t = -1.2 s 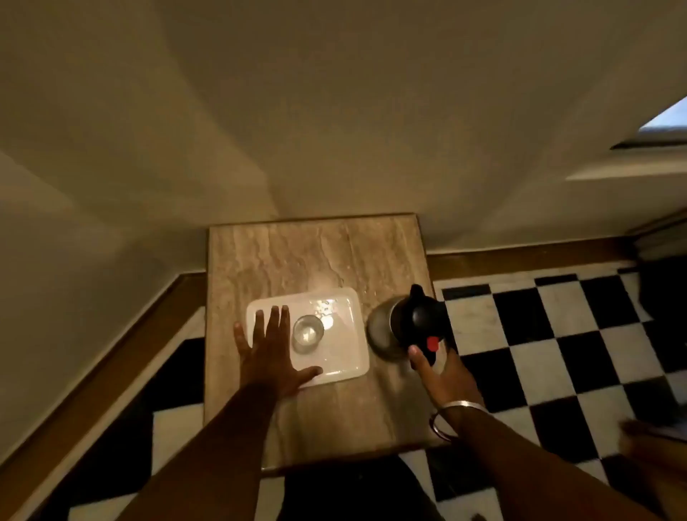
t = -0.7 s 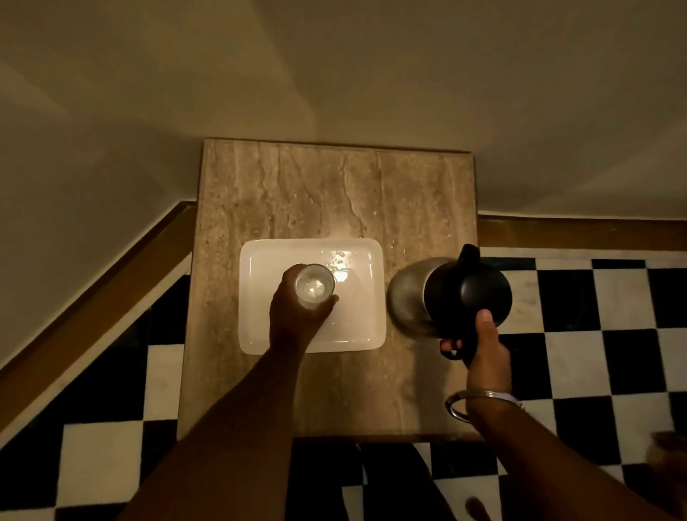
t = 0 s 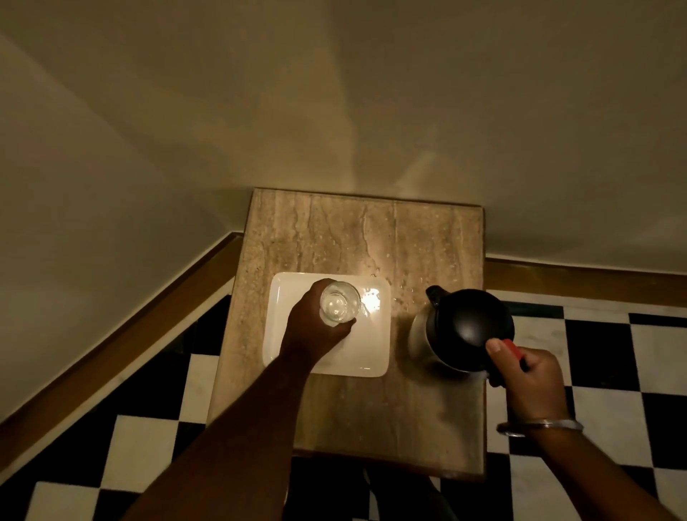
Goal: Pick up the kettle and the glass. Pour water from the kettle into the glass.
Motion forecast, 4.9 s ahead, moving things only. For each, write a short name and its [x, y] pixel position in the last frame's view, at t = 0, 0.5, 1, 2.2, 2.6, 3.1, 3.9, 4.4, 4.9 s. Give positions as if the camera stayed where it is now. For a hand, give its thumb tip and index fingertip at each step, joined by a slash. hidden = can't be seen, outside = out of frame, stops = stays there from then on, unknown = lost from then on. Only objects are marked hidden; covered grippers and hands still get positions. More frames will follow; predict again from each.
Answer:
steel kettle with black lid: [462, 332] [459, 316] [376, 315] hidden hidden hidden hidden hidden [558, 400]
clear drinking glass: [338, 304] [337, 291] [288, 257] [287, 264] [297, 265] [321, 253] [345, 262] [332, 251] [325, 239]
left hand: [358, 321]/[339, 285] [359, 322]/[328, 270] [318, 306]/[279, 222] [345, 339]/[268, 206] [365, 346]/[266, 203] [384, 336]/[285, 189] [415, 344]/[316, 193] [394, 334]/[304, 182] [362, 306]/[311, 196]
right hand: [476, 337]/[486, 374] [485, 305]/[525, 345] [227, 183]/[458, 246] unknown

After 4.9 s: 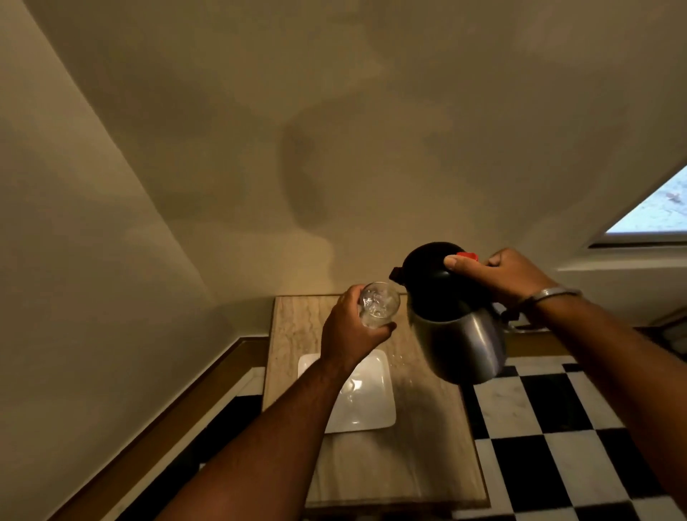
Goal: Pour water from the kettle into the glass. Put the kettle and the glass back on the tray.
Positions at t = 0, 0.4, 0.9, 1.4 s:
steel kettle with black lid: [450, 313] [445, 342] [432, 365] [427, 375]
clear drinking glass: [378, 304] [367, 333] [353, 374] [351, 385]
left hand: [398, 326]/[369, 289] [388, 348]/[361, 316] [365, 388]/[346, 362] [364, 395]/[348, 373]
right hand: [446, 264]/[470, 292] [468, 310]/[464, 341] [453, 364]/[444, 387] [467, 385]/[435, 398]

